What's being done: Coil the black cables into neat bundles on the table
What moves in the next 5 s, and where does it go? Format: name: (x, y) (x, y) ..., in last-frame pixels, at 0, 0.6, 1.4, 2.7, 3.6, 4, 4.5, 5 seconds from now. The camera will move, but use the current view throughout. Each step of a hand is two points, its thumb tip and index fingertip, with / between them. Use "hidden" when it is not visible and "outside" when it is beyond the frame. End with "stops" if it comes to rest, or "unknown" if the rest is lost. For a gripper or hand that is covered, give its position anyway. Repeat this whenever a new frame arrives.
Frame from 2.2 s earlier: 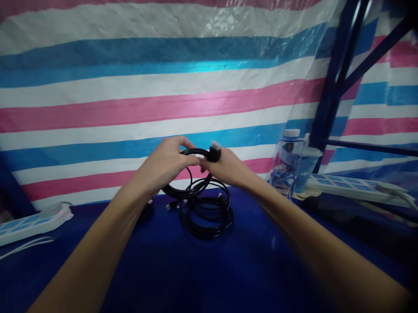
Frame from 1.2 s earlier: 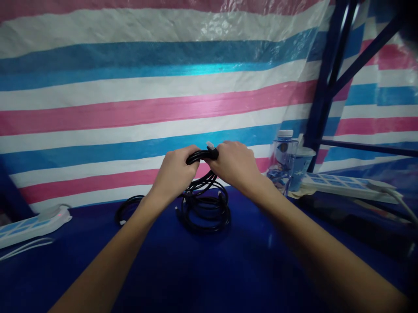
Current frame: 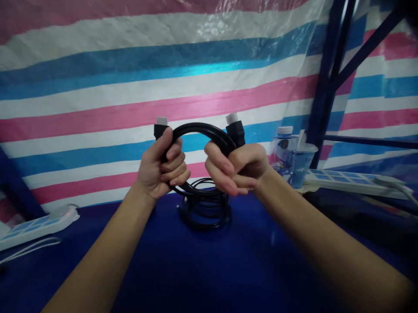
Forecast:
black HDMI cable: (198, 155) (220, 128) (201, 143) (218, 123) (186, 148) (177, 137) (201, 147) (193, 150)
left hand: (175, 132)/(170, 161) (210, 136)/(213, 135) (174, 121)/(178, 148) (201, 133)/(202, 134) (152, 116)/(155, 154) (150, 107)/(141, 153) (174, 127)/(162, 165) (169, 128)/(163, 162)
right hand: (227, 178)/(229, 177) (225, 133)/(224, 125) (217, 103)/(210, 135) (242, 96)/(234, 112) (206, 113)/(199, 133) (222, 121)/(223, 127) (223, 115)/(212, 127) (222, 108)/(192, 129)

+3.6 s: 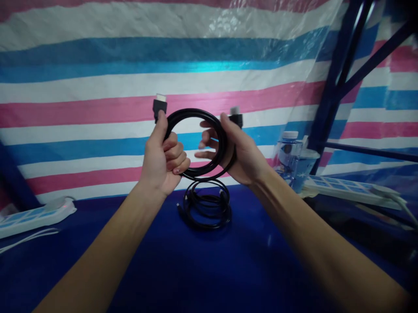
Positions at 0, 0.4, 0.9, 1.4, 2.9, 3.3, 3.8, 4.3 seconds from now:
black HDMI cable: (196, 143) (187, 131) (213, 143) (203, 147) (204, 147) (207, 144) (205, 145) (211, 139)
left hand: (162, 108)/(164, 148) (163, 97)/(152, 146) (188, 120)/(172, 160) (179, 121)/(172, 156) (177, 108)/(188, 124) (197, 121)/(203, 112) (188, 114)/(196, 104) (183, 106)/(205, 113)
right hand: (222, 108)/(211, 129) (232, 118)/(233, 124) (237, 111)/(224, 123) (238, 104)/(203, 125) (212, 119)/(214, 138) (219, 112)/(216, 130) (214, 107)/(212, 126) (217, 104)/(222, 122)

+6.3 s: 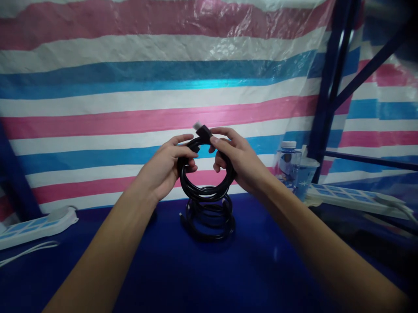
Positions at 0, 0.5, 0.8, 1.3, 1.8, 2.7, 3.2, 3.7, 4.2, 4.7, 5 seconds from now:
black HDMI cable: (206, 167) (185, 175) (150, 184) (131, 201) (136, 205) (137, 210) stops
black HDMI cable: (210, 216) (210, 216) (210, 216) (210, 216) (210, 216) (207, 213) (209, 174) (205, 159) (203, 147) (218, 177) (221, 176)
left hand: (198, 154)/(197, 136) (181, 161)/(172, 149) (144, 173)/(141, 184) (123, 179)/(126, 188) (130, 207)/(132, 202) (191, 215)/(193, 204) (201, 143)/(199, 139) (176, 146)/(182, 149) (189, 134)/(189, 133) (199, 155)/(210, 160) (207, 149)/(213, 138)
right hand: (212, 139)/(211, 135) (195, 171)/(194, 164) (162, 185)/(163, 178) (138, 201)/(136, 192) (142, 203)/(147, 206) (211, 233)/(206, 239) (218, 143)/(212, 146) (221, 130)/(218, 132) (206, 129)/(202, 136) (209, 148)/(213, 163) (208, 129)/(218, 149)

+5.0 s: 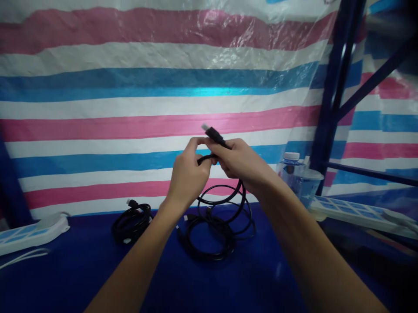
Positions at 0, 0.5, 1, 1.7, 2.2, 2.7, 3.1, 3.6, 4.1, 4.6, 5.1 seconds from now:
black HDMI cable: (221, 187) (217, 190) (215, 176) (205, 185) (219, 160) (211, 180) (219, 165) (214, 182) (231, 152) (207, 159) (212, 174)
left hand: (206, 158)/(212, 146) (201, 145)/(206, 143) (198, 155)/(205, 162) (183, 133)/(196, 154) (189, 153)/(199, 165) (218, 154)/(201, 179) (195, 157)/(189, 156) (228, 168)/(216, 161) (167, 134)/(165, 132) (211, 156)/(205, 157) (204, 147)/(203, 170)
right hand: (207, 138)/(218, 158) (207, 135)/(213, 161) (222, 130)/(219, 145) (196, 163)/(204, 170) (230, 130)/(230, 132) (213, 166)/(223, 173) (230, 144)/(223, 141) (219, 170)/(216, 171) (240, 142)/(235, 140) (219, 155)/(216, 159) (217, 161)/(210, 164)

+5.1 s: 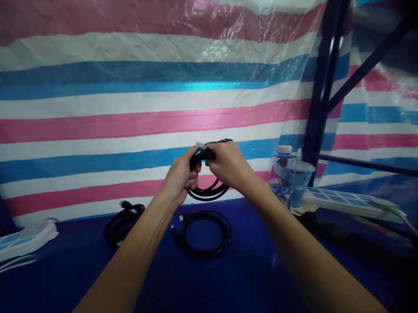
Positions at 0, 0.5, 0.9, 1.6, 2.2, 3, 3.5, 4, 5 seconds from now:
black HDMI cable: (206, 171) (193, 171) (188, 155) (187, 151) (186, 171) (171, 155) (196, 151) (193, 169) (197, 170)
left hand: (196, 144)/(196, 168) (188, 138)/(188, 150) (166, 132)/(172, 165) (162, 129)/(166, 156) (183, 141)/(169, 158) (149, 138)/(148, 154) (173, 128)/(175, 156) (204, 158)/(190, 163) (205, 151)/(199, 159)
right hand: (211, 158)/(204, 161) (198, 151)/(196, 159) (200, 156)/(198, 152) (198, 157)/(196, 149) (184, 157)/(185, 160) (176, 151)/(183, 150) (202, 154)/(200, 151) (196, 156)/(202, 157) (203, 136)/(202, 152)

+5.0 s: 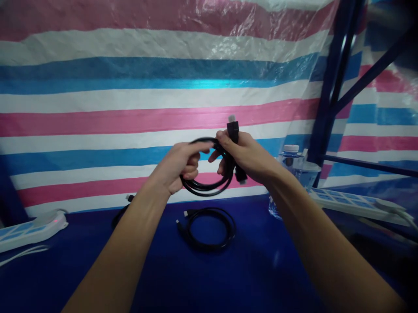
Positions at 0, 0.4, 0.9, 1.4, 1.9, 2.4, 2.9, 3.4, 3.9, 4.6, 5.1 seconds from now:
black HDMI cable: (207, 166) (213, 146) (203, 155) (209, 147) (202, 162) (202, 164) (201, 162) (201, 162) (189, 156) (181, 151) (185, 150)
left hand: (216, 148)/(210, 156) (204, 136)/(199, 149) (185, 131)/(175, 158) (192, 122)/(191, 146) (200, 141)/(198, 154) (196, 140)/(197, 147) (197, 134)/(201, 135) (190, 135)/(193, 140) (173, 129)/(168, 144) (161, 128)/(157, 143) (161, 127)/(157, 142)
right hand: (214, 134)/(212, 149) (219, 134)/(232, 145) (203, 142)/(206, 151) (211, 136)/(207, 138) (202, 147)/(215, 154) (216, 129)/(216, 155) (217, 143)/(210, 143) (208, 141)/(210, 136) (219, 145)/(201, 121) (211, 168)/(205, 136) (214, 159)/(207, 126)

